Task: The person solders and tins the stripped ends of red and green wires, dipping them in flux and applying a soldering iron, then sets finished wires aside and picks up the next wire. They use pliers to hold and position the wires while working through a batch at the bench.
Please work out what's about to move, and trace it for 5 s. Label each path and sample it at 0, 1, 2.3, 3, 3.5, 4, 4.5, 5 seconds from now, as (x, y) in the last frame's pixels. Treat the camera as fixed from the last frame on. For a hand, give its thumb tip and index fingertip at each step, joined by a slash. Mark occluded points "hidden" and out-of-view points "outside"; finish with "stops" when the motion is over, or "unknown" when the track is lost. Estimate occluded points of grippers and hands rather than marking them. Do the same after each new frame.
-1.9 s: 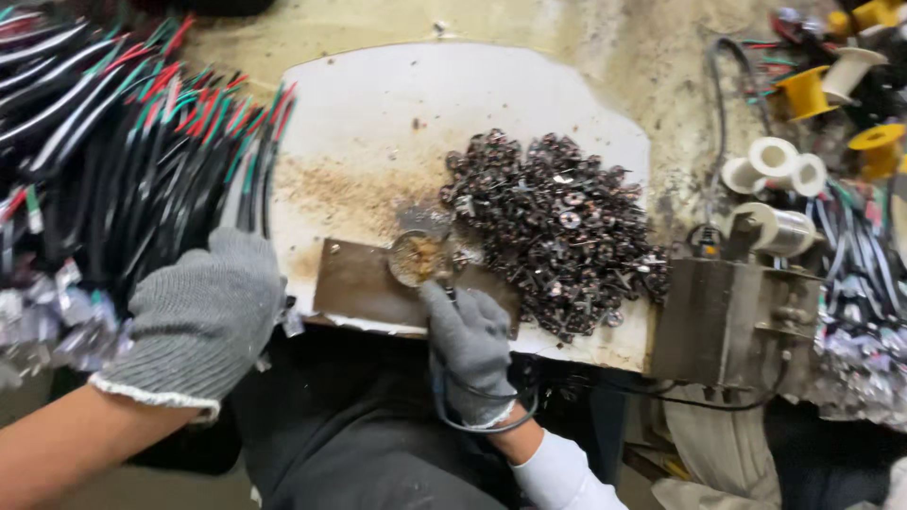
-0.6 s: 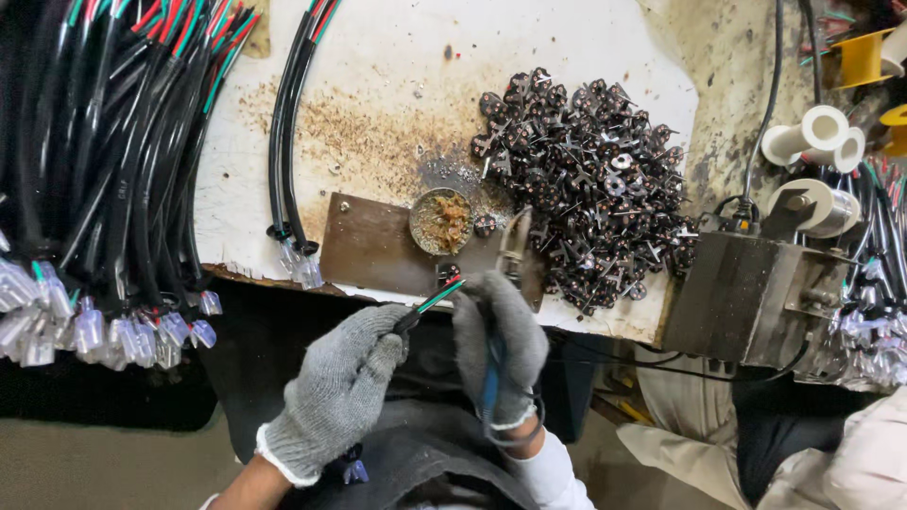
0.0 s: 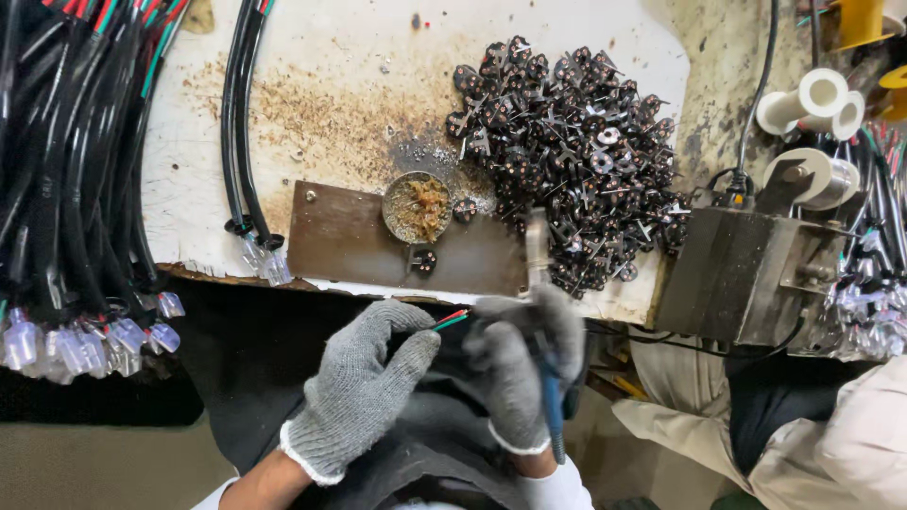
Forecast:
blue-handled soldering iron: (544, 340) (519, 341) (534, 332) (487, 363) (505, 354) (524, 346) (510, 358) (515, 354)
black sleeved cable with clear plugs: (400, 343) (412, 353) (382, 302) stops
left hand: (435, 341)/(430, 326) (443, 347)/(438, 337) (412, 288)/(404, 272) (411, 291)/(401, 276) stops
right hand: (501, 330)/(550, 288) (464, 329)/(511, 285) (486, 319)/(495, 288) (451, 369)/(463, 332) (471, 339)/(473, 314) (488, 339)/(487, 316) (469, 345)/(472, 321) (475, 338)/(475, 316)

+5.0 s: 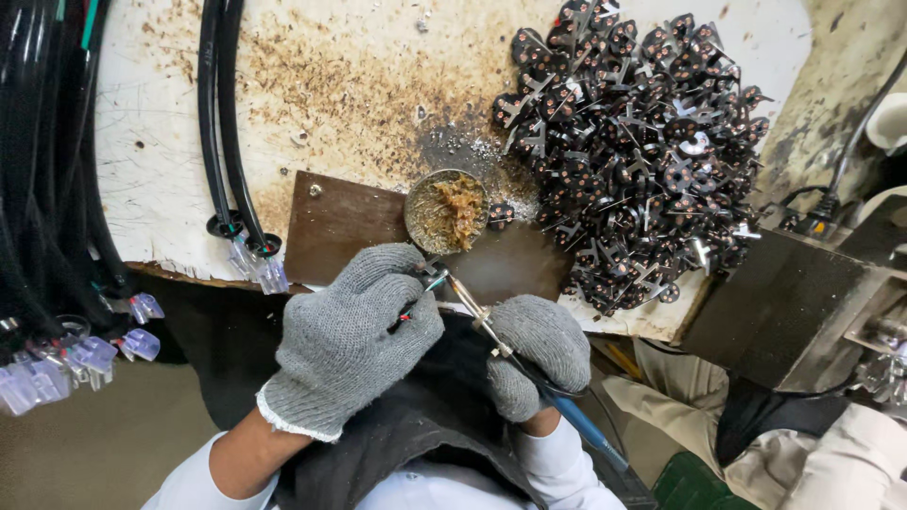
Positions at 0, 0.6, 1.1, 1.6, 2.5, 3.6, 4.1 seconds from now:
blue-handled soldering iron: (533, 377) (578, 345) (651, 380) (551, 333) (532, 380) (538, 330) (484, 340)
black sleeved cable with clear plugs: (397, 322) (399, 312) (402, 314) (402, 314) (414, 371) (414, 261) (424, 306)
small round black switch contact: (434, 268) (435, 270) (434, 267) (431, 267) (443, 326) hidden (448, 304)
left hand: (429, 301)/(417, 292) (429, 297)/(417, 286) (431, 290)/(417, 288) (429, 290)/(416, 286) (438, 379)/(431, 360) (444, 260)/(425, 253) (420, 314)/(409, 299)
right hand: (492, 354)/(493, 325) (531, 323)/(527, 319) (601, 328)/(614, 323) (540, 307)/(563, 276) (480, 375)/(531, 337) (495, 293)/(534, 281) (422, 314)/(454, 304)

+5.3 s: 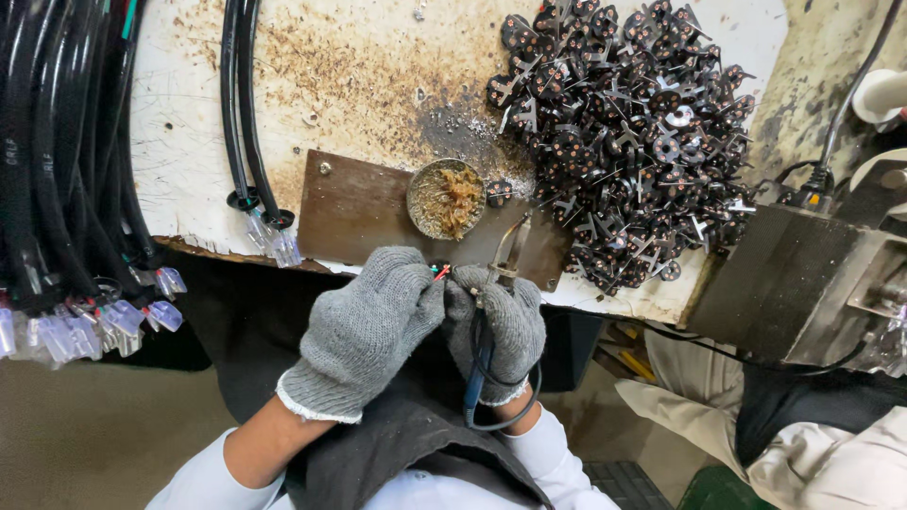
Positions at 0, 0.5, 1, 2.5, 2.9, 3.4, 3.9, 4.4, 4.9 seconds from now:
blue-handled soldering iron: (482, 315) (560, 345) (545, 357) (537, 359) (534, 360) (549, 350) (561, 335) (605, 276) (519, 265)
black sleeved cable with clear plugs: (432, 276) (439, 273) (439, 273) (441, 270) (440, 270) (444, 272) (444, 268) (449, 261) (399, 252)
small round black switch contact: (444, 269) (447, 267) (445, 265) (447, 265) (446, 265) (448, 265) (449, 264) (455, 255) (404, 248)
small round black switch contact: (499, 191) (499, 191) (499, 191) (499, 191) (499, 191) (499, 191) (499, 191) (499, 191) (498, 215)
left hand: (437, 296)/(425, 273) (443, 298)/(430, 278) (445, 288)/(430, 282) (449, 282)/(432, 275) (447, 280)/(433, 281) (448, 277)/(433, 277) (448, 275)/(433, 274) (452, 263)/(433, 267) (405, 258)/(389, 257)
right hand: (451, 284)/(465, 282) (515, 328)/(517, 307) (497, 345)/(500, 316) (488, 359)/(494, 315) (496, 338)/(498, 311) (499, 342)/(501, 312) (525, 326)/(518, 296) (578, 271)/(601, 231) (502, 231)/(518, 202)

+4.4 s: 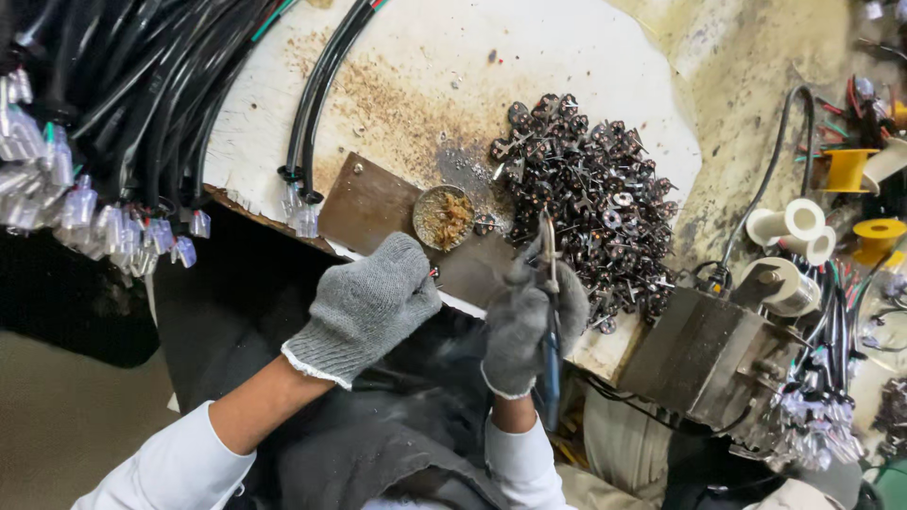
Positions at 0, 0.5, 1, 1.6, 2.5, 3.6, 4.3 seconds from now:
blue-handled soldering iron: (551, 315) (485, 291) (479, 304) (438, 339) (473, 309) (539, 355) (488, 360)
black sleeved cable with clear plugs: (429, 276) (391, 256) (396, 258) (400, 264) hidden hidden hidden
black sleeved cable with clear plugs: (317, 92) (317, 92) (317, 92) (317, 92) hidden (495, 310) (399, 329)
small round black switch contact: (435, 272) (397, 255) (402, 257) (404, 262) hidden hidden hidden
small round black switch contact: (483, 224) (478, 243) (474, 262) hidden hidden (457, 260) (457, 260)
left hand: (431, 279)/(415, 277) (395, 264)/(383, 258) (398, 268)/(387, 259) (397, 273)/(387, 265) outside (399, 325)/(440, 295) (410, 342)/(416, 327)
right hand: (531, 305)/(553, 280) (477, 262)/(494, 240) (469, 272)/(486, 253) (441, 303)/(451, 273) (448, 278)/(467, 260) (489, 339)/(505, 316) (436, 354)/(488, 319)

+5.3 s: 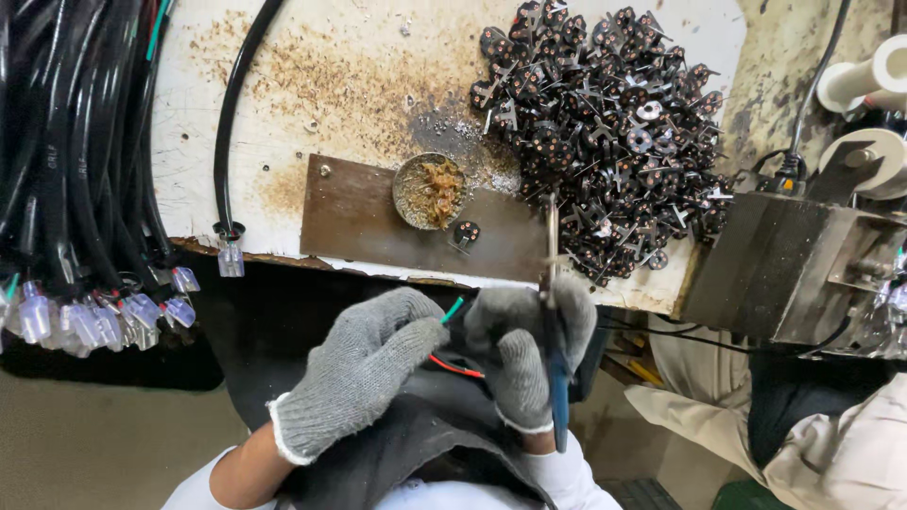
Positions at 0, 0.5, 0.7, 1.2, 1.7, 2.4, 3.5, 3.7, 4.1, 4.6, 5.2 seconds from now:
blue-handled soldering iron: (553, 326) (526, 317) (535, 310) (530, 304) (534, 297) (500, 294) (551, 337) (543, 352) (535, 364) (548, 348) (520, 368)
black sleeved cable with clear plugs: (404, 347) (414, 346) (416, 352) (414, 325) (395, 257) (401, 261) (406, 294) (414, 280) (406, 299) (411, 296) (420, 290)
small round black switch contact: (465, 234) (465, 234) (465, 234) (465, 234) (465, 234) (460, 234) (433, 250) (431, 249) (432, 256) stops
left hand: (435, 331)/(437, 336) (454, 352)/(451, 339) (454, 351)/(450, 337) (440, 319)/(436, 307) (422, 239)/(403, 243) (424, 246)/(408, 251) (431, 287)/(423, 274) (430, 287)/(422, 271) (430, 291)/(423, 276) stops
right hand: (488, 351)/(521, 296) (467, 344)/(513, 274) (468, 331)/(523, 264) (466, 308)/(523, 251) (489, 272)/(543, 252) (469, 254)/(479, 227) (503, 326)/(520, 294) (495, 345)/(507, 313) (483, 343)/(489, 319) (495, 338)/(498, 317) (480, 354)/(490, 326)

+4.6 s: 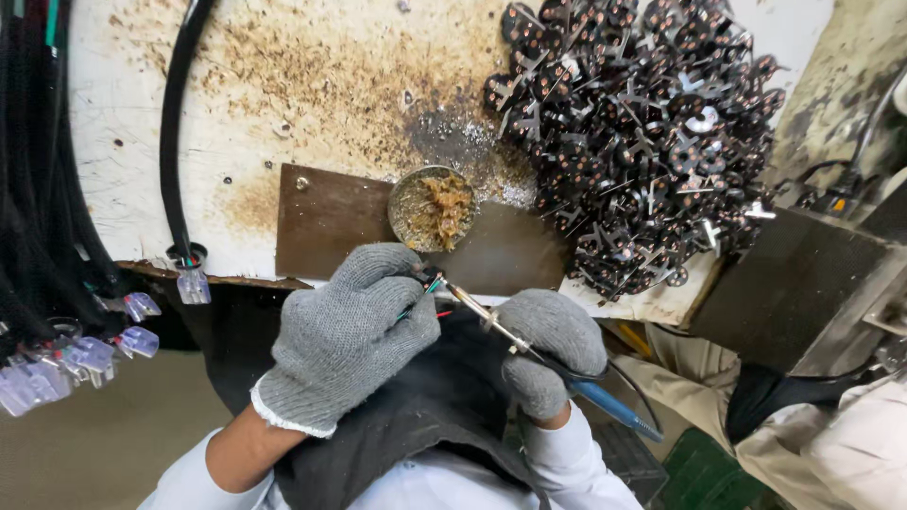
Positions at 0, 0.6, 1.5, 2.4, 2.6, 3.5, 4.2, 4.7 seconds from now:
blue-handled soldering iron: (550, 363) (518, 383) (529, 368) (547, 316) (544, 320) (527, 349) (508, 304) (474, 330)
black sleeved cable with clear plugs: (404, 315) (416, 310) (414, 304) (425, 292) (425, 289) (434, 341) (370, 337) (413, 290)
small round black switch contact: (431, 272) (429, 278) (429, 272) (430, 277) (429, 272) (449, 323) (418, 312) (433, 294)
left hand: (431, 310)/(419, 289) (432, 308)/(419, 296) (434, 305)/(418, 290) (436, 304)/(420, 296) (430, 299)/(415, 290) (444, 373)/(440, 357) (411, 306)/(394, 306) (414, 309)/(407, 301)
right hand: (494, 349)/(498, 322) (477, 365)/(489, 333) (491, 354)/(494, 318) (555, 333)/(562, 307) (520, 312)/(524, 277) (466, 340)/(497, 320) (480, 263)/(490, 255) (461, 323)/(471, 275)

